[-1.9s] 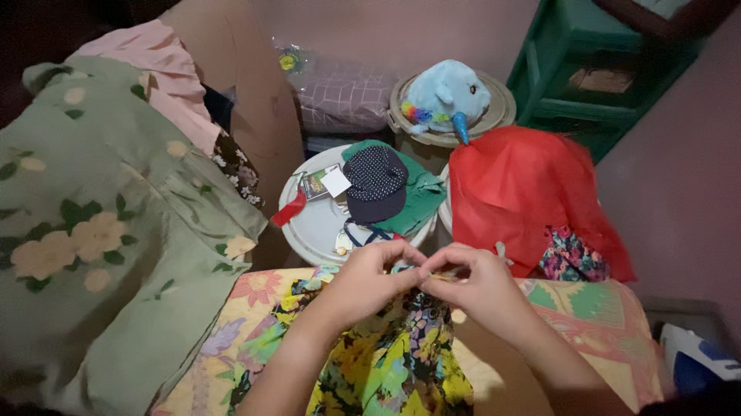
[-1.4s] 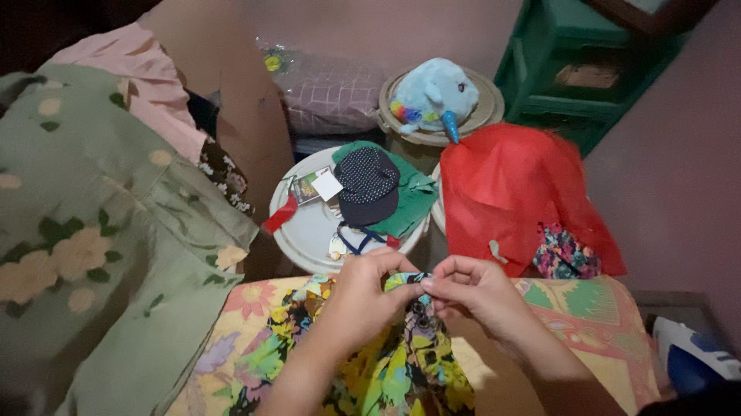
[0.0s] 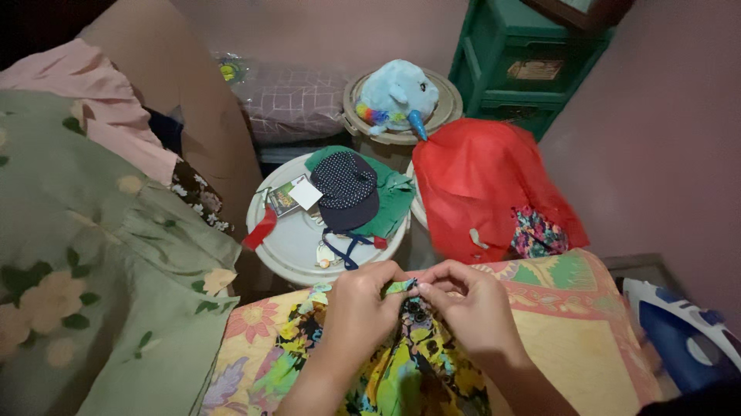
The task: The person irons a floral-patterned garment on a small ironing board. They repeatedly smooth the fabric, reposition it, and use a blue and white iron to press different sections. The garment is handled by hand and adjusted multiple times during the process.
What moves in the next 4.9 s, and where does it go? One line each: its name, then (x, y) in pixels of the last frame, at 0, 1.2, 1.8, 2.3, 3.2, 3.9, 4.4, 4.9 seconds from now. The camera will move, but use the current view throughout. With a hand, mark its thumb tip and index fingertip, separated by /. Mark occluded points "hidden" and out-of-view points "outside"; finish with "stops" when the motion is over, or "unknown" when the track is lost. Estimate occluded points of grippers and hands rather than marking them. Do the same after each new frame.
yellow floral-patterned blouse: (391, 367) (396, 365) (401, 369) (411, 366) (401, 366) (401, 355) (428, 351) (410, 351)
left hand: (398, 289)/(399, 277) (417, 294)/(411, 278) (423, 270)/(414, 284) (406, 273)/(411, 276) (396, 279)/(400, 281) (399, 280)/(406, 285) (419, 309)/(421, 288) (433, 312)/(425, 298)
right hand: (424, 290)/(421, 285) (436, 295)/(428, 287) (430, 289)/(431, 276) (436, 277)/(436, 271) (429, 330)/(431, 313) (430, 311)/(437, 302) (431, 312)/(431, 305) (430, 310)/(430, 302)

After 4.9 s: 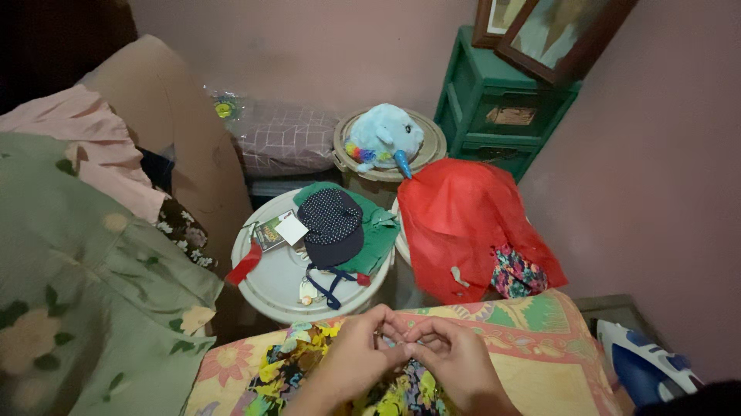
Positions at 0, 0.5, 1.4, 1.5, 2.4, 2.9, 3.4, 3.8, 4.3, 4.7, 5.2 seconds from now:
yellow floral-patterned blouse: (388, 393) (390, 397) outside outside outside outside outside outside outside outside outside
left hand: (411, 352)/(403, 338) (402, 352)/(393, 346) (403, 377)/(396, 369) (397, 375)/(392, 366) (389, 407)/(386, 387) (386, 397)/(386, 381) (401, 411)/(395, 388) (411, 415)/(402, 411) (368, 361)/(366, 352) (359, 319)/(361, 316) (365, 314)/(361, 309)
right hand: (409, 350)/(410, 341) (409, 358)/(412, 352) (414, 377)/(422, 361) (410, 383)/(421, 372) (420, 391)/(419, 389) (408, 407)/(405, 392) (423, 402)/(417, 391) outside/(410, 398) (436, 371)/(431, 350) (414, 365)/(409, 290) (411, 342)/(417, 323)

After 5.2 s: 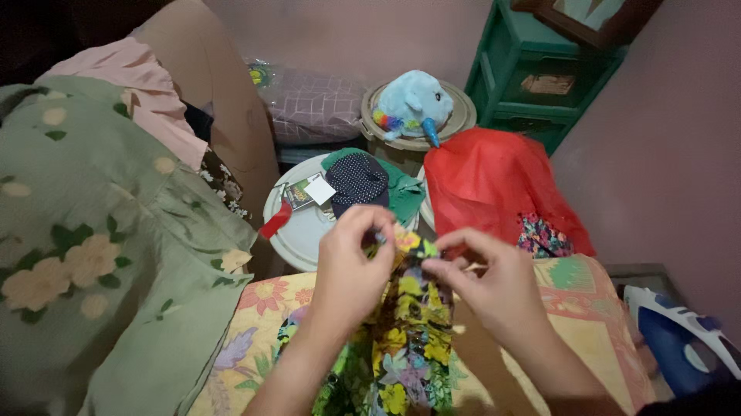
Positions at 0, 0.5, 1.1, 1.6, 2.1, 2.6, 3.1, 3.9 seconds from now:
yellow floral-patterned blouse: (388, 347) (381, 362) (387, 364) (389, 360) (386, 362) (389, 367) (390, 363) (392, 359)
left hand: (389, 236)/(385, 231) (381, 267)/(386, 296) (409, 280)/(399, 290) (405, 279)/(397, 281) (406, 282)/(402, 283) (430, 303)/(420, 289) (420, 293)/(422, 284) (371, 384)/(369, 369)
right hand: (429, 265)/(436, 251) (432, 288)/(426, 280) (420, 295)/(424, 280) (424, 290)/(417, 285) (423, 311)/(425, 304) (440, 302)/(429, 293) (446, 298)/(427, 290) (478, 311)/(466, 282)

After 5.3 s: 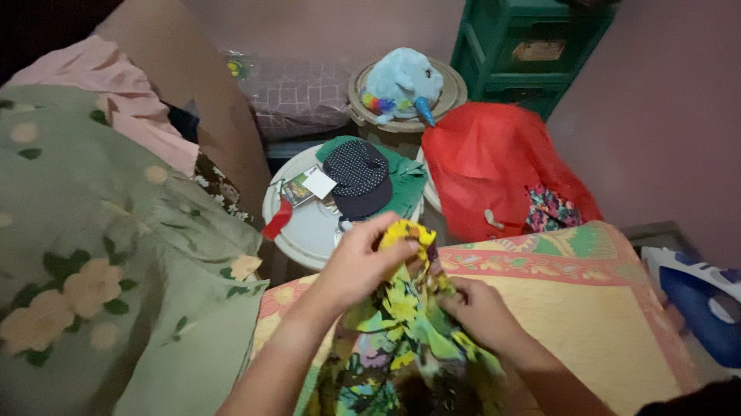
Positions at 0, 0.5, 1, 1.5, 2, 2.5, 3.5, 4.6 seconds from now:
yellow floral-patterned blouse: (399, 341) (422, 337) outside outside outside outside outside outside
left hand: (414, 249)/(411, 248) (377, 220)/(373, 212) (404, 276)/(381, 288) unknown
right hand: (440, 303)/(438, 293) (504, 247)/(495, 253) (625, 281)/(597, 285) outside outside outside outside outside

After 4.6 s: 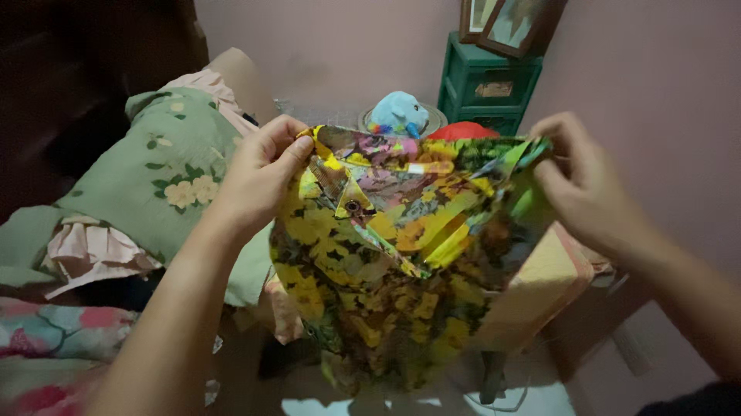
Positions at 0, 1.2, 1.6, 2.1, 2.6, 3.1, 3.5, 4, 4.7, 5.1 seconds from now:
yellow floral-patterned blouse: (394, 260) (375, 253) (364, 242) (367, 246) (343, 251) (349, 257) (352, 262) (368, 253) (368, 251) (372, 243)
left hand: (311, 136)/(316, 146) (272, 135)/(269, 142) (291, 163)/(290, 168) (303, 186)/(301, 185) (389, 197)/(390, 193) (436, 250)/(415, 224) (429, 264)/(418, 234) (462, 275)/(442, 246) (456, 258)/(447, 256) (451, 239)/(450, 234)
right hand: (533, 162)/(525, 152) (480, 162)/(470, 171) (428, 179)/(426, 187) (415, 205)/(410, 206) (427, 212)/(422, 213) (460, 263)/(455, 261) (468, 288)/(469, 288) (496, 247)/(501, 254) (485, 258)/(479, 266) (476, 222)/(467, 227)

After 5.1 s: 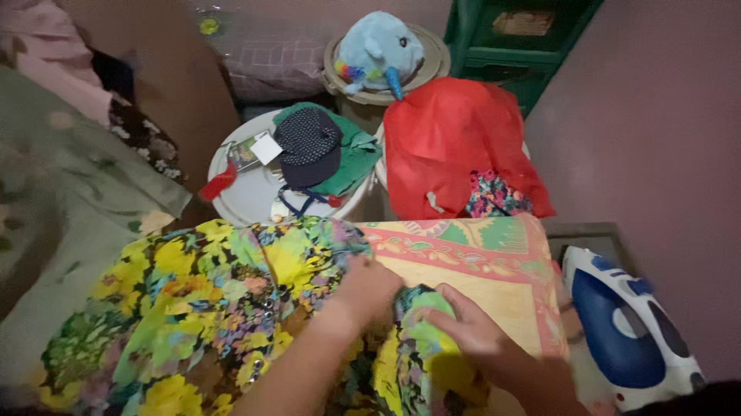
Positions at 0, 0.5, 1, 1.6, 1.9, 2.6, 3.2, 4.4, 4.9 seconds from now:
left hand: (391, 315)/(395, 296) (383, 274)/(378, 265) (360, 287)/(362, 276) (431, 292)/(428, 267) (430, 291)/(438, 284) (423, 291)/(422, 287) (440, 297)/(433, 297) (440, 288)/(435, 289) (447, 298)/(442, 287)
right hand: (426, 312)/(418, 299) (510, 312)/(516, 309) (532, 308)/(521, 289) (472, 280)/(469, 271) (447, 287)/(446, 289) (444, 306)/(446, 298) (449, 299)/(448, 293) (450, 290)/(459, 271) (456, 284)/(469, 257)

